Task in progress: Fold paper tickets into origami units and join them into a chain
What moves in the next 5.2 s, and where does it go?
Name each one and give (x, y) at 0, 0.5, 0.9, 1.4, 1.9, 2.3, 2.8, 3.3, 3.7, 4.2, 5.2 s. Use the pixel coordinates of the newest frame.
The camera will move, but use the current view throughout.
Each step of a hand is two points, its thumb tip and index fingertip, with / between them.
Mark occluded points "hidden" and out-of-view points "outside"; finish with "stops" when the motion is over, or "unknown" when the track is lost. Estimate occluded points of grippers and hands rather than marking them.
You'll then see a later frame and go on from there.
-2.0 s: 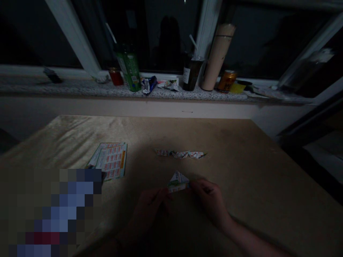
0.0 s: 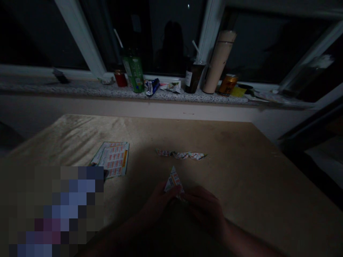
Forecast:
folded paper ticket: (174, 184) (172, 188) (172, 189) (172, 190) (174, 192) (174, 189) (173, 189) (172, 188) (171, 187) (172, 189) (178, 194)
left hand: (181, 186)/(177, 191) (181, 192)/(175, 195) (183, 194)/(178, 199) (182, 193)/(182, 203) unknown
right hand: (188, 207)/(182, 196) (188, 205)/(182, 195) (188, 200)/(184, 194) (187, 194)/(186, 193) (188, 194)/(190, 206) (188, 192)/(189, 206) (188, 194)/(192, 205) (186, 197)/(187, 209) (186, 197)/(189, 209) (187, 199)/(193, 208) (180, 208)/(178, 214)

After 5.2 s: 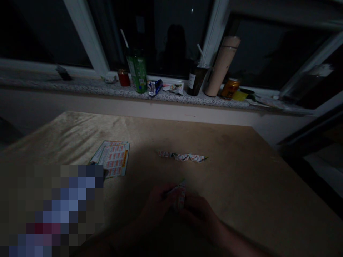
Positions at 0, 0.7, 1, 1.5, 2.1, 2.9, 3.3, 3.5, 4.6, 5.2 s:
folded paper ticket: (178, 197) (178, 194) (176, 190) (173, 191) (171, 190) (171, 195) (172, 199) (172, 199) (178, 193) (178, 186)
left hand: (181, 190)/(184, 195) (184, 191)/(182, 187) (183, 190)/(182, 196) (183, 191)/(182, 200) (185, 193)/(180, 205) (182, 197)/(177, 202) (185, 200)/(181, 209) (185, 200)/(181, 210) (179, 189)/(180, 202) (173, 183)/(179, 181)
right hand: (180, 211)/(177, 218) (190, 190)/(193, 198) (187, 193)/(190, 199) (188, 192)/(190, 197) (191, 199)/(185, 195) (189, 203)/(185, 199) (186, 203)/(182, 213) (185, 207)/(179, 216) (184, 201)/(189, 218) (188, 190)/(190, 205)

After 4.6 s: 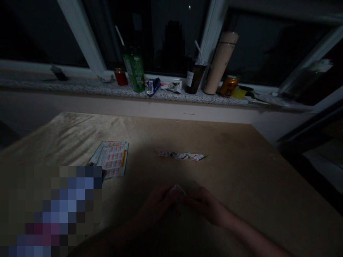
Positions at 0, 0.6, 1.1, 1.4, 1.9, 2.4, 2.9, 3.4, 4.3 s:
folded paper ticket: (177, 192) (178, 185) (181, 188) (181, 188) (184, 187) (185, 185) (179, 185) stops
left hand: (179, 188)/(180, 201) (172, 183)/(178, 180) (181, 198)/(180, 177) (181, 197)/(180, 177) (185, 197)/(180, 175) (182, 193)/(185, 195) (175, 185)/(179, 200) unknown
right hand: (184, 200)/(189, 217) (187, 189)/(189, 204) (189, 188)/(201, 200) (190, 187)/(200, 201) (189, 194)/(190, 184) (193, 194)/(189, 182) (189, 198)/(183, 188) (187, 202)/(179, 191) (193, 187)/(187, 177)

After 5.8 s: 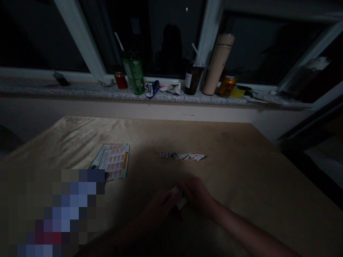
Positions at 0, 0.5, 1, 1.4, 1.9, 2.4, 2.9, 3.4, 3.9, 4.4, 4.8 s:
folded paper ticket: (180, 197) (181, 202) (178, 190) (176, 183) (177, 190) (178, 187) (175, 189) (178, 190) (179, 191) (179, 196) (172, 188)
left hand: (182, 192)/(181, 214) (179, 190)/(179, 206) (179, 188)/(175, 205) (179, 187)/(175, 208) (172, 181)/(172, 198) (170, 183)/(172, 194) (178, 188)/(176, 203) (185, 196)/(176, 219) (186, 196)/(180, 218) (179, 187)/(181, 208) (165, 181)/(168, 186)
right hand: (176, 184)/(179, 197) (177, 183)/(180, 202) (180, 181)/(180, 198) (180, 182)/(182, 199) (174, 195)/(179, 205) (174, 200)/(174, 207) (181, 185)/(179, 203) (179, 181)/(174, 189) (180, 180)/(180, 191) (179, 181)/(177, 191) (177, 199)/(173, 185)

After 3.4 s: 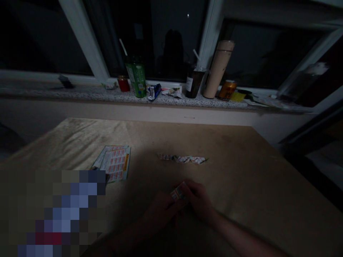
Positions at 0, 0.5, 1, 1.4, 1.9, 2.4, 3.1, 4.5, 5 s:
left hand: (186, 199)/(177, 223) (187, 199)/(180, 222) (179, 190)/(181, 211) (166, 183)/(168, 189) (166, 186)/(167, 193) (170, 187)/(174, 192) (180, 192)/(180, 202) (180, 192)/(176, 206) (178, 190)/(176, 210)
right hand: (180, 184)/(175, 192) (180, 183)/(180, 194) (180, 184)/(178, 195) (177, 203)/(174, 188) (174, 208)/(173, 191) (179, 196)/(178, 191) (181, 189)/(182, 182) (181, 185)/(182, 196) (182, 183)/(186, 194)

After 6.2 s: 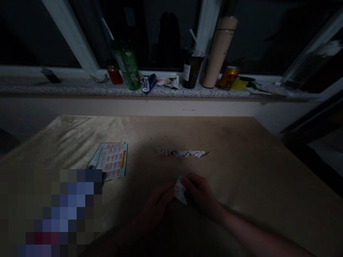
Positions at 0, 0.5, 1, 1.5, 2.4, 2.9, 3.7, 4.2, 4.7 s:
folded paper ticket: (180, 190) (178, 197) (178, 197) (178, 198) (176, 196) (177, 196) (176, 197) (177, 197) (180, 191)
left hand: (173, 189)/(176, 189) (179, 190)/(180, 202) (181, 192)/(176, 208) (181, 190)/(180, 206) (177, 190)/(177, 201) (178, 188)/(179, 201) (174, 184)/(176, 196) (174, 184)/(176, 195) (178, 187)/(180, 195)
right hand: (181, 179)/(185, 190) (179, 184)/(182, 196) (180, 185)/(185, 197) (179, 187)/(183, 198) (178, 186)/(184, 197) (180, 185)/(184, 198) (176, 190)/(177, 201) (180, 185)/(184, 201) (179, 186)/(180, 195)

